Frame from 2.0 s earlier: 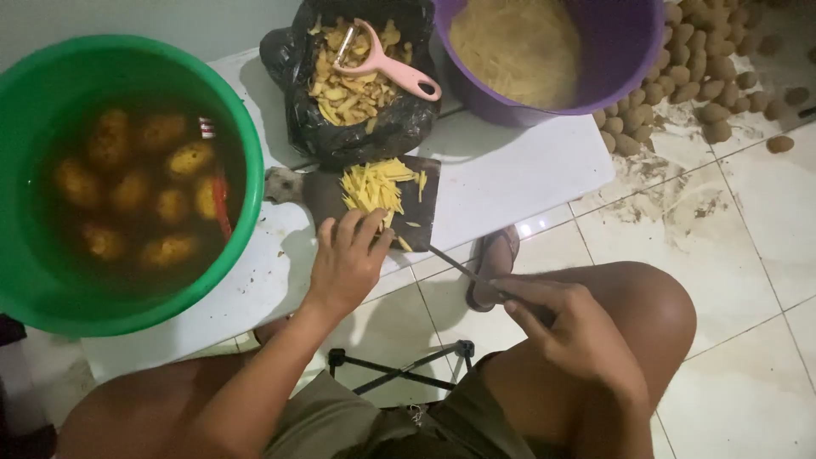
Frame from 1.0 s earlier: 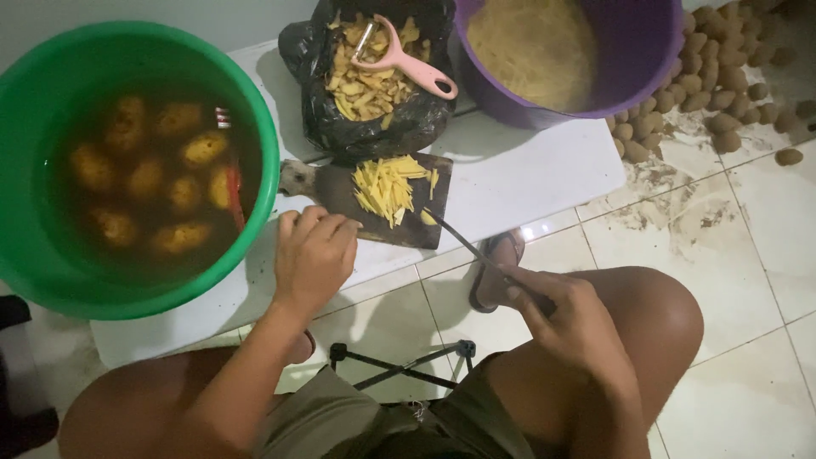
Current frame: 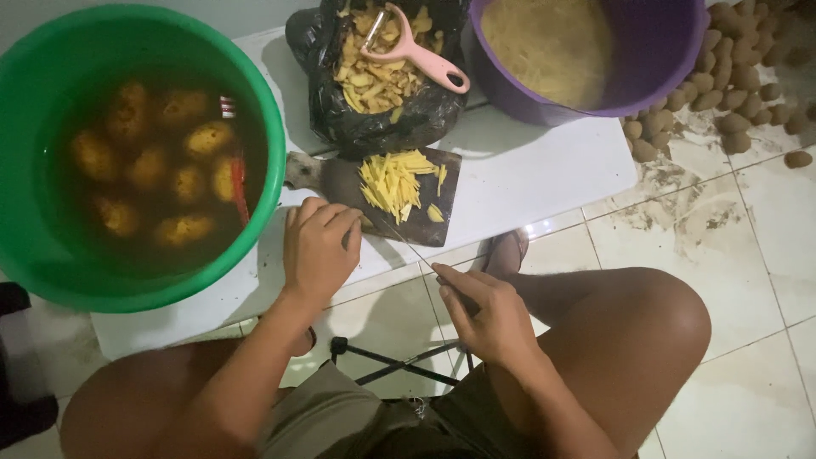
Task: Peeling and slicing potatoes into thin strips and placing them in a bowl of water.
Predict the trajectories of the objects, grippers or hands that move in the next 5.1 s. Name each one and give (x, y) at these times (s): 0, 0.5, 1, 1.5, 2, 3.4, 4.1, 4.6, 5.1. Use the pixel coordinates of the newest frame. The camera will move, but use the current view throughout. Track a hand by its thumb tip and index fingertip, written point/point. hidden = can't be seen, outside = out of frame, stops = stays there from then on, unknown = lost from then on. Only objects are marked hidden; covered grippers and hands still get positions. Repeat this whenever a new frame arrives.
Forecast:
kitchen knife with dark handle: (426, 263) (420, 260) (417, 272) (415, 267) (417, 262) (403, 270) stops
left hand: (355, 218)/(359, 215) (355, 225)/(354, 221) (331, 229)/(340, 214) (333, 230)/(341, 210) (353, 225)/(357, 220) (357, 226)/(360, 215) stops
right hand: (448, 291)/(438, 270) (439, 285)/(429, 265) (439, 296)/(427, 277) (435, 293)/(424, 274) (433, 290)/(424, 268) (413, 305)/(410, 276) (420, 309)/(418, 281) (414, 310)/(412, 281) (415, 306)/(411, 277)

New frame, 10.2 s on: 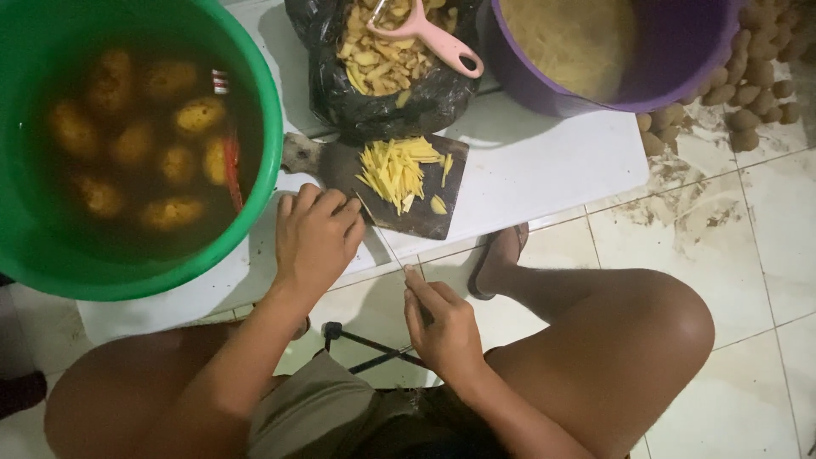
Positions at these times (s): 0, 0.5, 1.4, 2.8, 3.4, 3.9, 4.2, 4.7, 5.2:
kitchen knife with dark handle: (400, 264) (407, 261) (401, 265) (423, 256) (438, 250) (419, 259) (435, 254) (507, 240) (509, 248)
left hand: (355, 212)/(358, 204) (352, 212)/(355, 211) (352, 217)/(352, 208) (374, 245)/(375, 197) (355, 219)/(354, 163) (339, 207)/(348, 163) (347, 195)/(351, 163) (416, 208)/(432, 204) (423, 207)/(438, 202)
right hand: (410, 298)/(408, 267) (420, 298)/(417, 267) (413, 297)/(408, 268) (438, 284)/(427, 269) (454, 284)/(447, 261) (434, 282)/(426, 262) (449, 282)/(440, 258) (524, 275)/(521, 246) (525, 278)/(519, 250)

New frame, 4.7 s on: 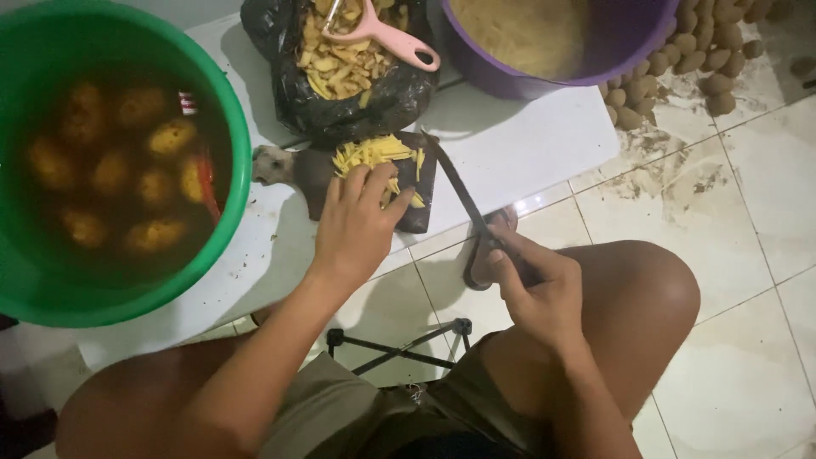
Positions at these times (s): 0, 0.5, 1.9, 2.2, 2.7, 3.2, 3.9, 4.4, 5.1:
kitchen knife with dark handle: (479, 223) (482, 230) (451, 240) (453, 239) (473, 229) (476, 228) (473, 233) (467, 232) (384, 251)
small yellow potato slice: (417, 200) (417, 200) (417, 200) (417, 200) (417, 200) (383, 198) (336, 196) (345, 206) (342, 201)
left hand: (391, 203)/(406, 197) (400, 202)/(414, 196) (386, 185)/(384, 185) (383, 178)/(382, 168) (381, 169)/(375, 166) (404, 239)/(402, 224) (322, 193)/(325, 200) (332, 203)/(333, 205) (335, 208)/(328, 215)
right hand: (500, 255)/(494, 227) (500, 258)/(492, 232) (462, 270)/(453, 253) (469, 269)/(457, 254) (487, 263)/(477, 245) (485, 266)/(477, 240) (482, 270)/(481, 242) (475, 268)/(471, 240) (403, 284)/(391, 260)

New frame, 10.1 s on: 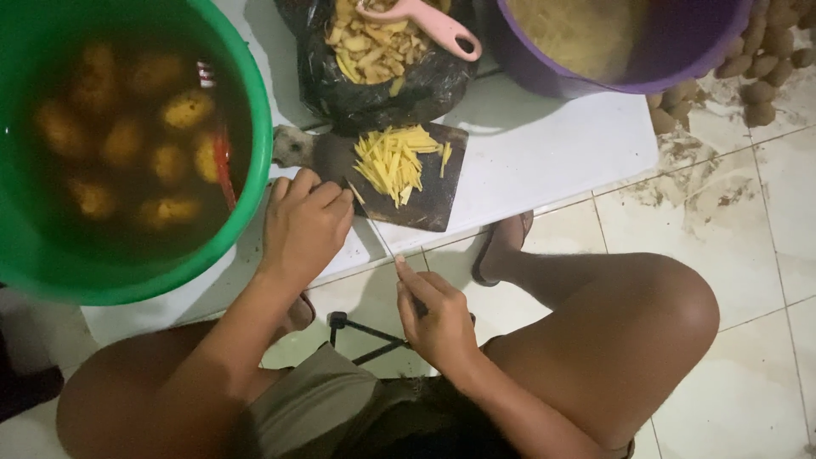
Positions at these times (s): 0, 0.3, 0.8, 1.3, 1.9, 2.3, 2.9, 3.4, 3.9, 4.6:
kitchen knife with dark handle: (390, 251) (401, 252) (394, 258) (397, 258) (418, 244) (423, 247) (509, 233) (537, 211) (527, 194) (515, 184)
small dark wooden cutting board: (390, 176) (390, 176) (390, 176) (390, 176) (390, 176) (390, 176) (390, 176) (391, 175) (392, 174) (396, 199)
pile of thin yellow potato strips: (391, 161) (391, 161) (391, 161) (391, 161) (391, 161) (391, 161) (391, 161) (394, 163) (396, 164) (395, 187)
left hand: (349, 199)/(351, 199) (348, 201)/(346, 204) (343, 199)/(343, 203) (344, 202)/(341, 204) (359, 215)/(365, 192) (370, 229)/(369, 187) (369, 209)/(369, 172) (338, 185)/(348, 135) (309, 190)/(319, 121) (337, 247)/(324, 151)
right hand: (402, 287)/(394, 262) (411, 292)/(405, 269) (405, 294)/(397, 271) (413, 296)/(405, 273) (433, 276)/(420, 260) (439, 280)/(424, 266) (515, 271)/(519, 243) (536, 246)/(548, 224) (524, 230)/(542, 200) (511, 225)/(532, 191)

